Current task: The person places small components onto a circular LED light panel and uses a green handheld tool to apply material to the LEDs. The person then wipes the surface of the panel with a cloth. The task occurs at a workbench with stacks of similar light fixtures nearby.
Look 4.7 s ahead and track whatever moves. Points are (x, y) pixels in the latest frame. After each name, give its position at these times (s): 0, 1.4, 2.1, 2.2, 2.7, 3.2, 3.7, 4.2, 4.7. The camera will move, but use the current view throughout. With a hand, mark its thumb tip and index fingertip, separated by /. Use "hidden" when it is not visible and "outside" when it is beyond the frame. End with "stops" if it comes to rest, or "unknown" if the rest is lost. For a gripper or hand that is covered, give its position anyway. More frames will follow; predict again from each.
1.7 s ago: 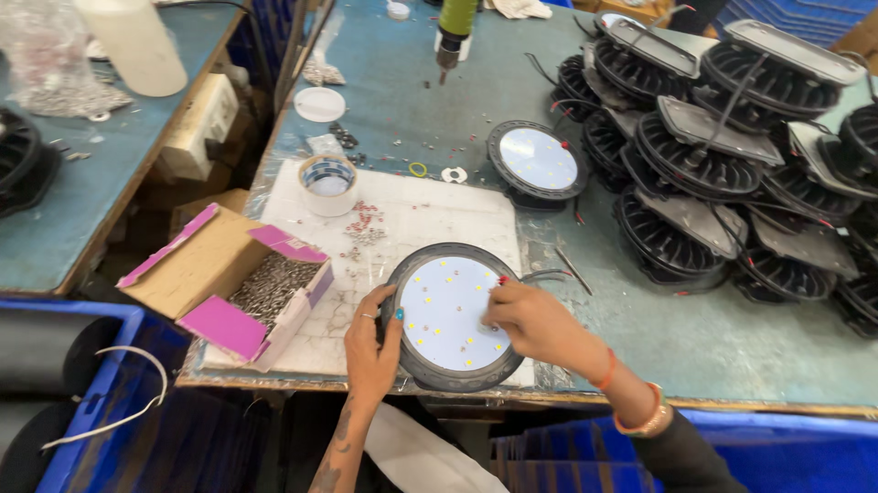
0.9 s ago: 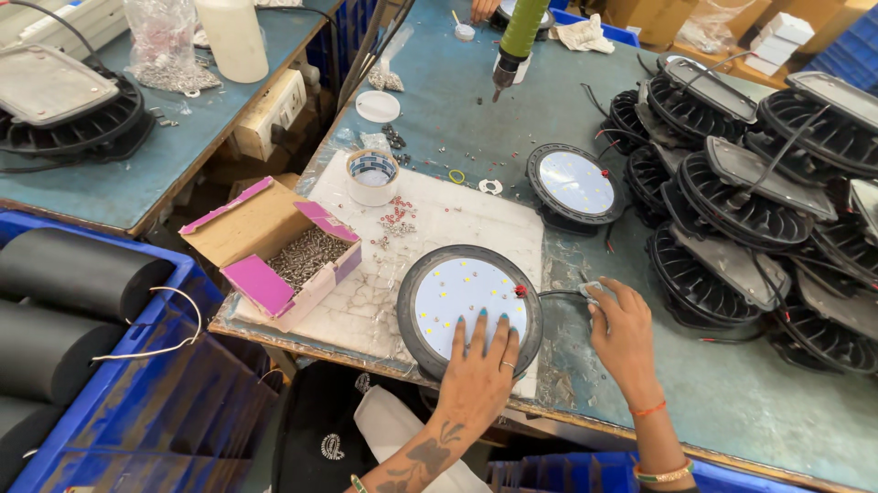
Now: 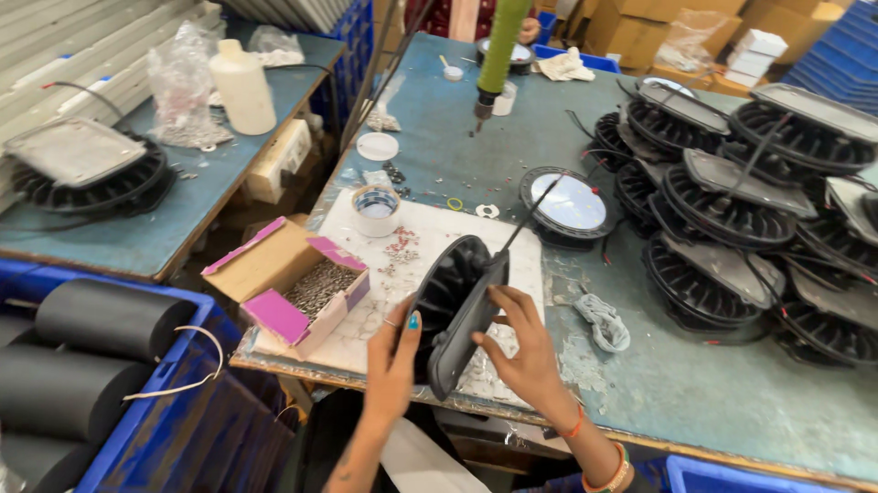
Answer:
round black LED light fixture with white panel: (460, 315) (469, 331) (452, 326) (451, 327) (454, 342) stops
left hand: (416, 318)/(421, 295) (501, 379)/(494, 326) (475, 378)/(469, 320) (479, 371)/(466, 320) (491, 380)/(463, 351) (487, 383)/(461, 350) (483, 384)/(459, 348) stops
right hand: (476, 332)/(490, 287) (543, 354)/(547, 353) (503, 366)/(504, 366) (504, 369)/(505, 369) (511, 408)/(501, 420) (508, 417)/(503, 427) (508, 423)/(500, 446) (503, 424)/(508, 421) (508, 440)/(502, 470)

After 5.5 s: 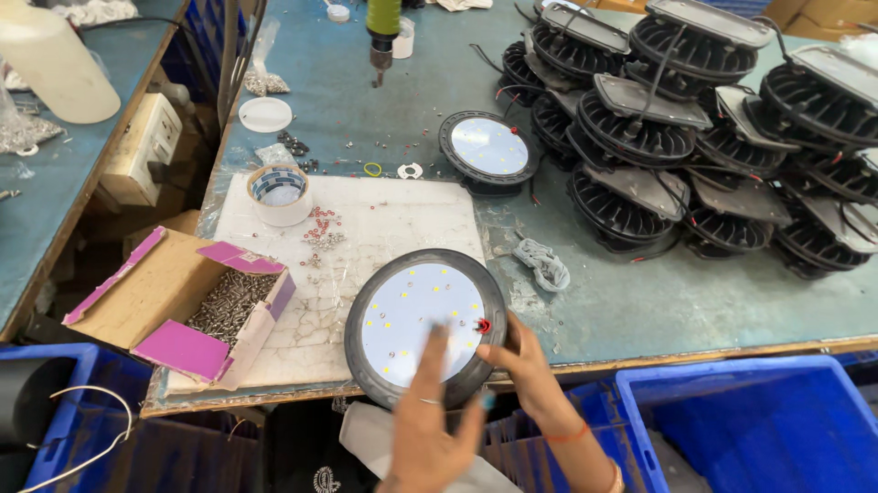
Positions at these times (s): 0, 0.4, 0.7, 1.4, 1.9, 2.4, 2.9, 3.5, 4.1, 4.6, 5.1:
left hand: (476, 399)/(437, 329) (360, 365)/(339, 334) (443, 413)/(395, 384) (387, 370)/(381, 372) (432, 290)/(415, 244) (430, 285)/(417, 255) (412, 281)/(402, 243) (426, 291)/(403, 244) (418, 284)/(408, 247) (428, 289)/(412, 248) (429, 295)/(415, 252)
right hand: (482, 350)/(475, 308) (481, 308)/(456, 253) (431, 279)/(392, 246) (442, 269)/(433, 240) (439, 267)/(426, 245) (442, 267)/(424, 258) (445, 252)/(436, 242) (416, 256)/(416, 252) (417, 275)/(415, 269) (427, 261)/(425, 255) (430, 251)/(430, 249)

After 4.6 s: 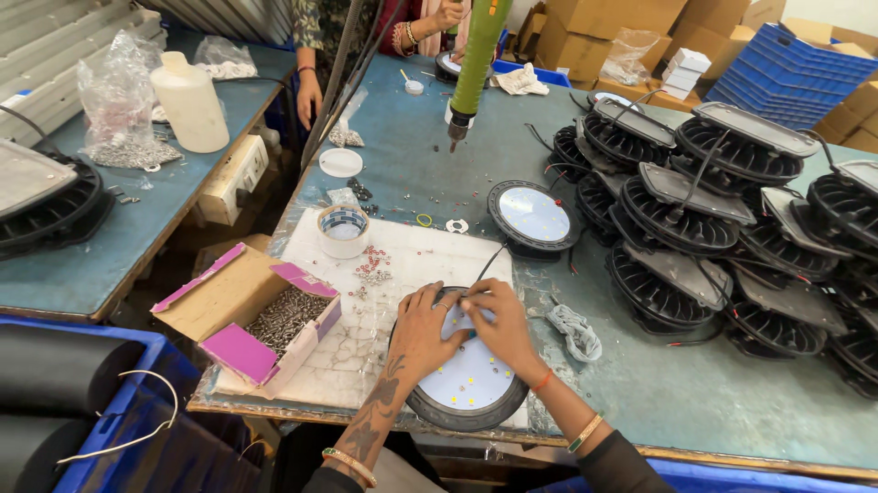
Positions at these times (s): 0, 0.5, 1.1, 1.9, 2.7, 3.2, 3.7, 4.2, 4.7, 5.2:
right hand: (468, 307)/(466, 302) (471, 299)/(470, 298) (462, 305)/(465, 304) (457, 299)/(459, 301) (467, 286)/(461, 297) (462, 303)/(461, 296) (468, 301)/(459, 291) (466, 301)/(460, 295) (468, 300)/(460, 293) (462, 306)/(461, 297)

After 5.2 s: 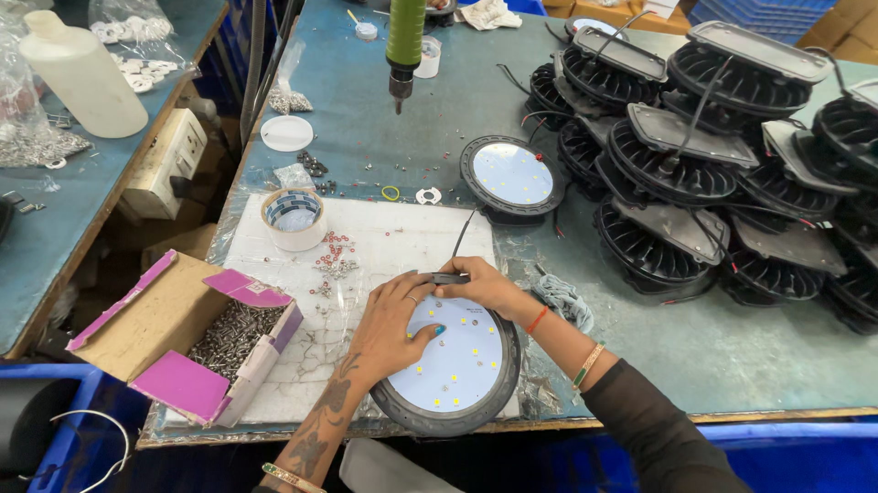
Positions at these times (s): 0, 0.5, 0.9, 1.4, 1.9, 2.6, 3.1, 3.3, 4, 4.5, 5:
round black LED light fixture with white panel: (446, 353) (446, 352) (450, 358) (438, 342) (430, 353) (423, 352) (423, 350) (423, 348) (435, 349) stops
grey wiping cloth: (564, 301) (564, 301) (564, 301) (564, 301) (564, 301) (509, 292) (435, 367) (535, 288) (554, 290) (569, 292) (569, 292)
green electric screwdriver: (406, 34) (406, 34) (406, 34) (406, 34) (406, 34) (406, 34) (406, 34) (406, 34) outside (468, 186) (468, 205)
left hand: (437, 332)/(433, 287) (440, 332)/(434, 288) (416, 318)/(408, 279) (328, 448)/(326, 428) outside/(259, 491) (289, 449)/(289, 430) (357, 335)/(353, 314) (359, 323)/(351, 296) (392, 296)/(405, 278) stops
right hand: (437, 295)/(437, 284) (436, 290)/(440, 285) (439, 293)/(444, 281) (425, 278)/(426, 271) (462, 296)/(454, 277) (510, 296)/(498, 281) (473, 380)/(435, 380) (568, 299)/(543, 292) outside (472, 216)/(438, 182) (469, 227)/(439, 200)

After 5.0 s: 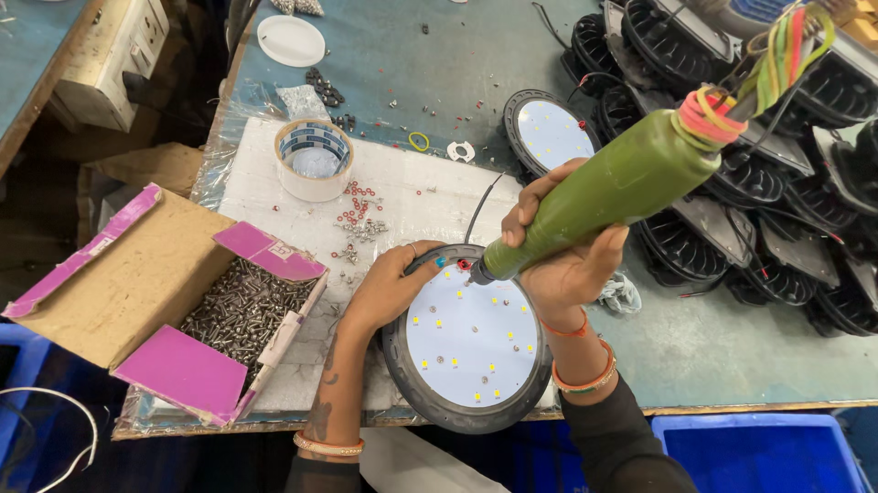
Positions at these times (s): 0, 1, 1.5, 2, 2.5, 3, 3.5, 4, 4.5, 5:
green electric screwdriver: (604, 194) (596, 204) (596, 200) (590, 186) (603, 184) (591, 196) (679, 225) (677, 220) (661, 222) (654, 224)
right hand: (628, 232)/(560, 180) (620, 246)/(553, 189) (622, 241)/(550, 188) (604, 222)/(547, 182) (615, 203)/(546, 190) (601, 218)/(539, 189) (695, 271)/(623, 218) (698, 263)/(628, 213) (688, 264)/(609, 217) (678, 261)/(597, 222)

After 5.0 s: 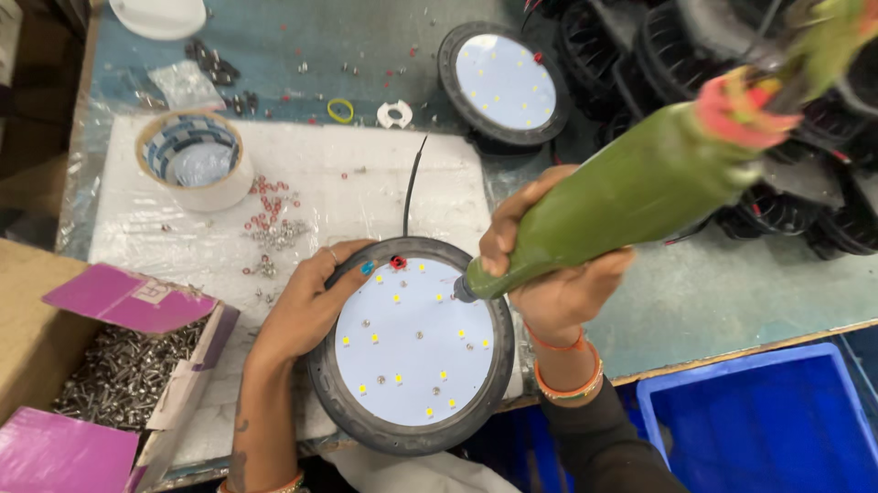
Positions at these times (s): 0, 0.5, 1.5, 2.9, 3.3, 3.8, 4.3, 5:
green electric screwdriver: (613, 200) (605, 194) (624, 220) (647, 282) (664, 296) (660, 273) (639, 295) (639, 274)
right hand: (640, 262)/(541, 207) (636, 251)/(533, 193) (621, 258)/(539, 220) (680, 349)/(582, 275) (713, 366)/(578, 293) (712, 338)/(575, 267) (701, 360)/(568, 279) (702, 335)/(567, 272)

